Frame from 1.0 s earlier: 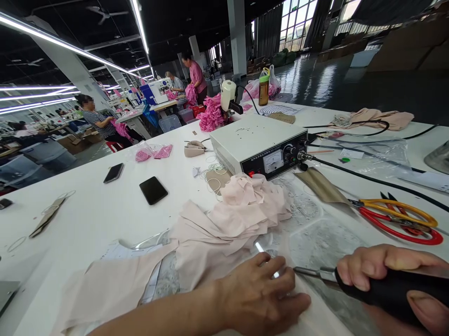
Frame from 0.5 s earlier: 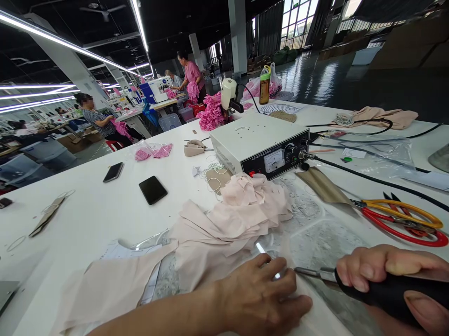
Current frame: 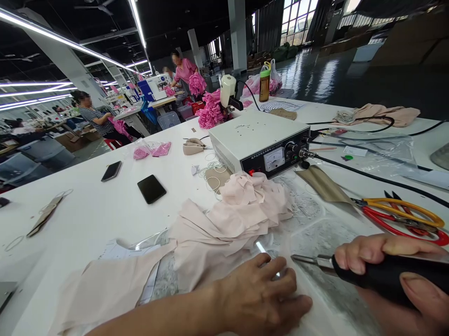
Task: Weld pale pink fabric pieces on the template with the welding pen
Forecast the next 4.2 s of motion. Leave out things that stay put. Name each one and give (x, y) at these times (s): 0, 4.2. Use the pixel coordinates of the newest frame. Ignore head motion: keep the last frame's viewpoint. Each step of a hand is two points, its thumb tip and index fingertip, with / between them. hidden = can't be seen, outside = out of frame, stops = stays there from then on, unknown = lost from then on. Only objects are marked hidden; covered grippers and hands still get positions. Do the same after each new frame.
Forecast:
pale pink fabric piece: (298, 310) outside
left hand: (306, 323)/(306, 299) outside
right hand: (389, 268)/(386, 259) outside

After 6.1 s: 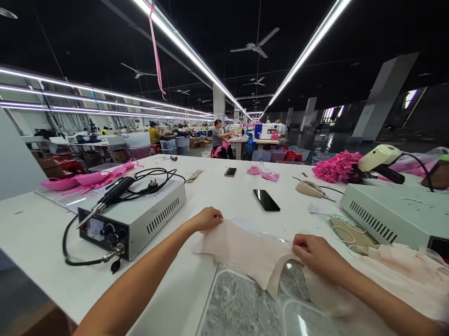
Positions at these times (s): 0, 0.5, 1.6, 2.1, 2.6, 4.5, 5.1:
pale pink fabric piece: (247, 252) (224, 234) stops
pale pink fabric piece: hidden (342, 280) (370, 290) (420, 309) outside outside outside
left hand: (225, 221)/(223, 218) (286, 270)/(289, 269) (390, 271)/(378, 263) (398, 324)/(397, 324) outside outside outside
right hand: (283, 243)/(293, 248) (376, 266)/(387, 278) unknown

